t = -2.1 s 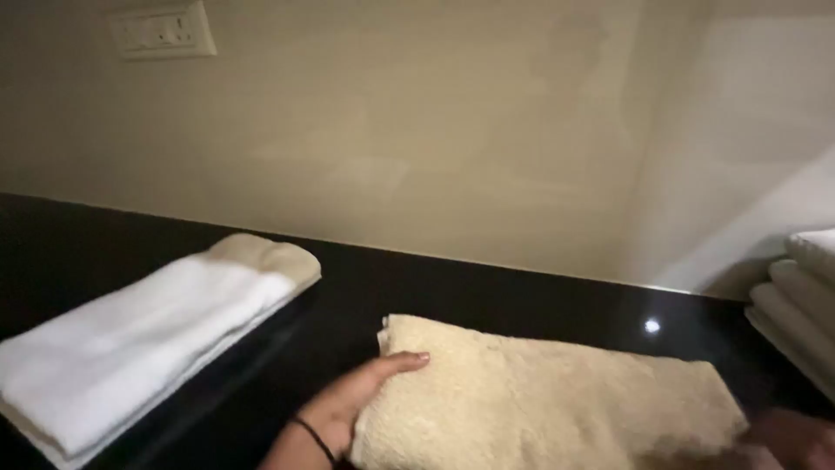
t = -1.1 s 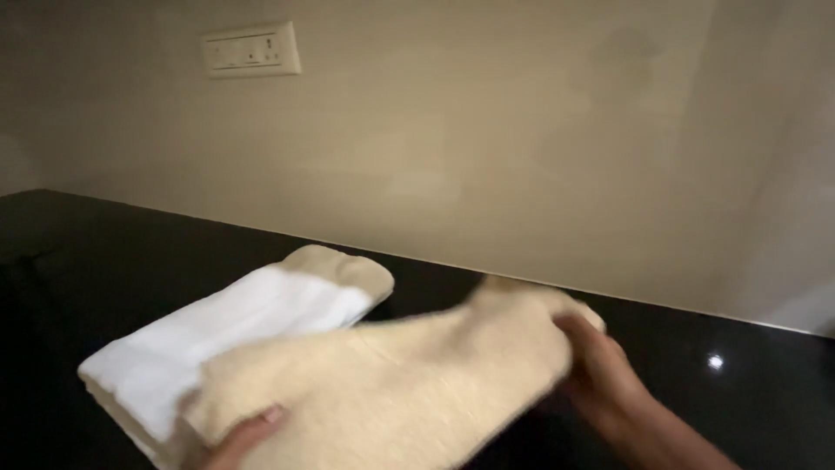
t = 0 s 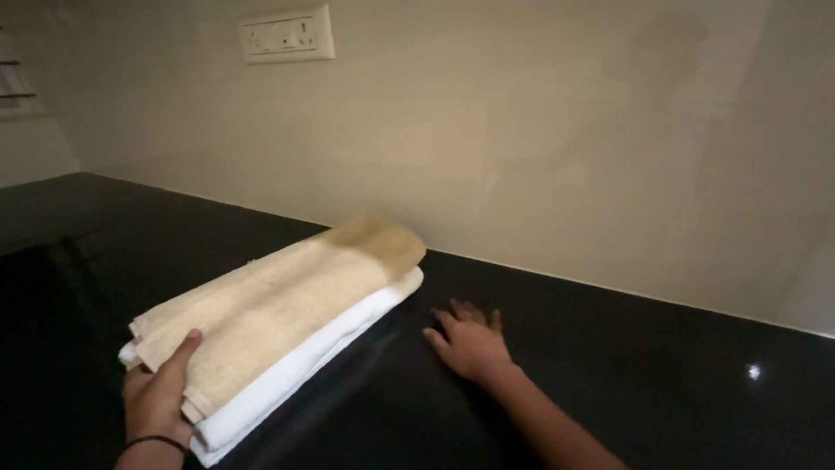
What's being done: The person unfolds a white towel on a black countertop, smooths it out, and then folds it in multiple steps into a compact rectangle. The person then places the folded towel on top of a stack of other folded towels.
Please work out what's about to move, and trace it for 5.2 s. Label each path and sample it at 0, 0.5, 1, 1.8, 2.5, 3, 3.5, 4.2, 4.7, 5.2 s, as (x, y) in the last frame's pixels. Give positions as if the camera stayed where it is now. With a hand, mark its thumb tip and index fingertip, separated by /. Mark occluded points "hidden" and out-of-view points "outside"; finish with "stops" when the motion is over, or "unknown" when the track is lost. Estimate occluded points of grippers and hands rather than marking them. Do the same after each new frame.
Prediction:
beige towel: (280, 307) (426, 303) stops
left hand: (200, 339)/(163, 346) (306, 325)/(261, 289) (729, 458)/(691, 419) (771, 422)/(732, 384) (781, 460)/(753, 426) outside/(767, 412) (636, 352)/(612, 346) (705, 440)/(744, 417) (718, 435)/(731, 441) outside
right hand: (429, 336)/(437, 308) (664, 424)/(655, 376) outside/(745, 452) outside outside unknown

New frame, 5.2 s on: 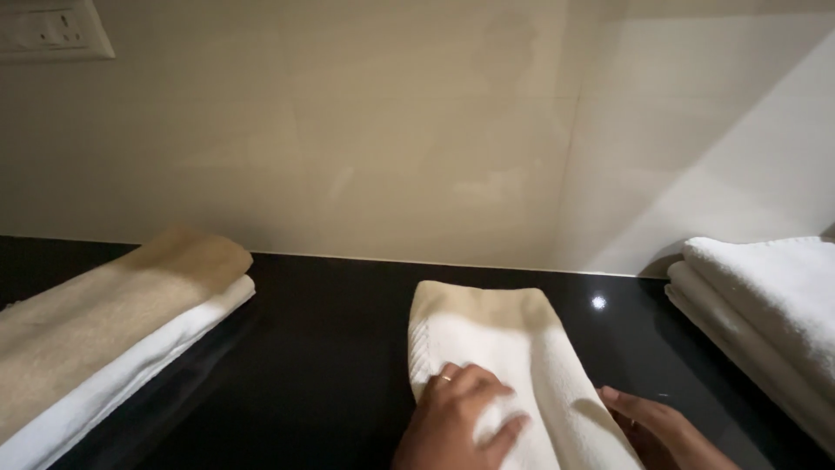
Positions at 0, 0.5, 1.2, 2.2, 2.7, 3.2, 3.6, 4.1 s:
white towel with patterned border: (515, 392) (502, 393) (472, 393) (525, 392) (573, 400) (562, 401) (561, 404) (549, 394)
left hand: (519, 428)/(498, 397) (418, 354)/(420, 378) (361, 321)/(382, 332) (511, 416)/(489, 375) (532, 453)/(526, 438) (536, 454)/(531, 439) (504, 381)/(486, 359) (415, 352)/(419, 344)
right hand: (616, 410)/(607, 386) outside/(515, 424) (424, 337)/(421, 299) (543, 388)/(565, 339) (679, 360)/(679, 314) (572, 371)/(570, 352) (570, 360)/(529, 365) (581, 376)/(582, 347)

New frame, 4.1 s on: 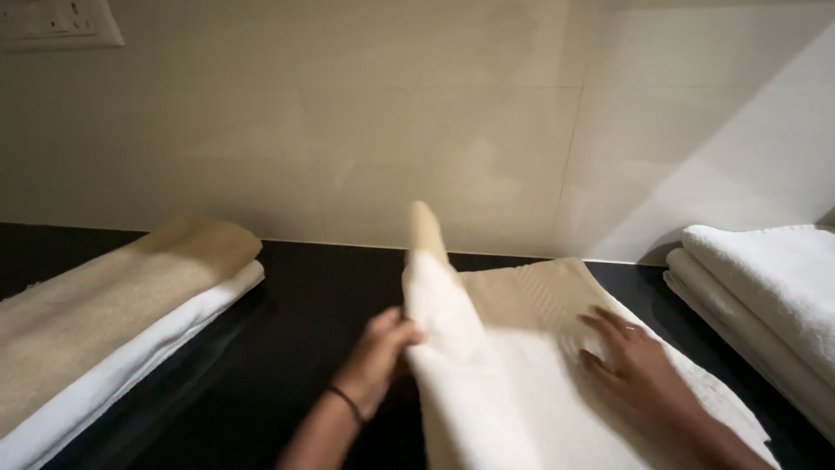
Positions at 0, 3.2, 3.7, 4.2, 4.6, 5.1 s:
white towel with patterned border: (548, 372) (453, 359) (431, 364) (407, 372) (435, 368) (438, 371)
left hand: (416, 333)/(420, 327) (253, 339)/(214, 338) (189, 354)/(158, 344) (361, 347)/(323, 326) (497, 442)/(467, 387) (498, 445)/(474, 389)

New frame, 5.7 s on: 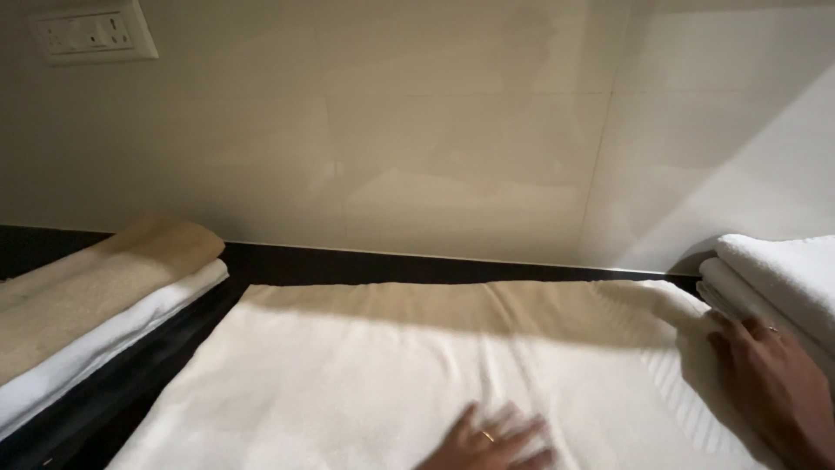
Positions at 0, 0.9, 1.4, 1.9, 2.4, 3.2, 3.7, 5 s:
white towel with patterned border: (457, 381) (454, 384) (459, 384) (457, 385) (460, 383) (452, 404) (452, 410) (441, 405)
left hand: outside/(552, 450) (360, 363)/(342, 327) (217, 358)/(192, 356) (265, 352)/(245, 323) (474, 406)/(456, 331) (516, 341)/(488, 307) (496, 334)/(490, 305) (499, 343)/(490, 313)
right hand: (706, 357)/(710, 337) (567, 417)/(560, 374) (567, 421)/(560, 375) (566, 423)/(557, 376) (567, 419)/(561, 374) (579, 457)/(574, 416) (514, 365)/(512, 329) (546, 342)/(544, 311)

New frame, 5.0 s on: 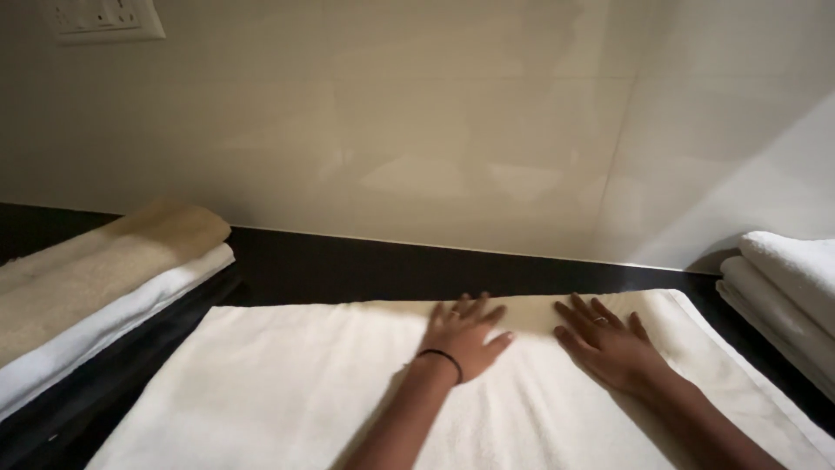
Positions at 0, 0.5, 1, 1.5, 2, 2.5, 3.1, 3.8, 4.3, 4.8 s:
left hand: (512, 335)/(503, 304) (348, 325)/(338, 300) (259, 316)/(244, 296) (436, 404)/(414, 355) (436, 363)/(426, 326) (439, 361)/(430, 322) (404, 350)/(389, 313) (349, 341)/(318, 318) (460, 429)/(407, 373) (461, 364)/(408, 319)
right hand: (560, 336)/(559, 304) (554, 337)/(558, 303) (553, 332)/(556, 300) (551, 334)/(554, 299) (553, 331)/(559, 301) (499, 396)/(487, 352) (625, 367)/(623, 327) (626, 368)/(624, 327) (575, 404)/(571, 380) (540, 358)/(544, 323)

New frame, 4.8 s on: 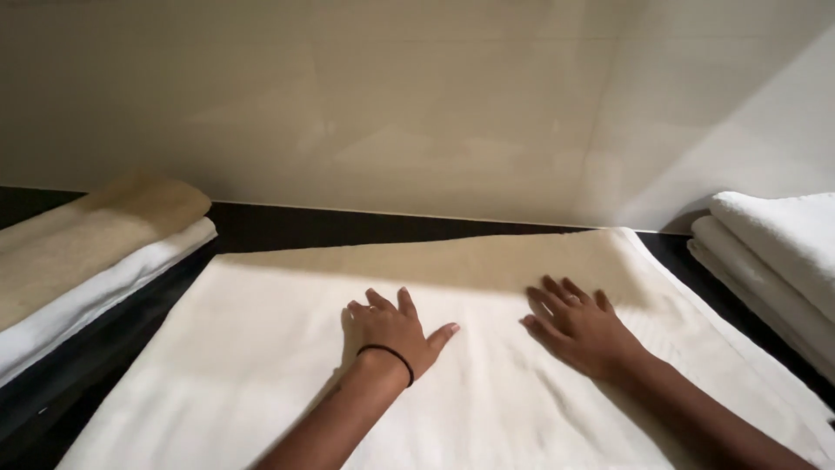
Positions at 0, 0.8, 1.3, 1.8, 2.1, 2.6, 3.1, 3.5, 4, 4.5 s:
white towel with patterned border: (437, 346) (434, 344) (433, 347) (431, 345) (430, 347) (430, 341) (523, 334) (530, 330) (534, 335) (534, 339)
left hand: (453, 331)/(398, 289) (502, 383)/(478, 333) (500, 382)/(476, 332) (264, 373)/(249, 331) (163, 382)/(120, 368) (123, 343)/(126, 352) (448, 324)/(444, 299) (488, 352)/(463, 314) (531, 428)/(519, 398) (512, 440)/(479, 419)
right hand: (528, 323)/(533, 290) (508, 344)/(501, 305) (617, 306)/(624, 278) (613, 307)/(620, 278) (605, 311)/(614, 278) (594, 304)/(605, 278) (597, 299)/(609, 274) (598, 304)/(609, 278) (507, 340)/(512, 305) (529, 409)/(514, 381)

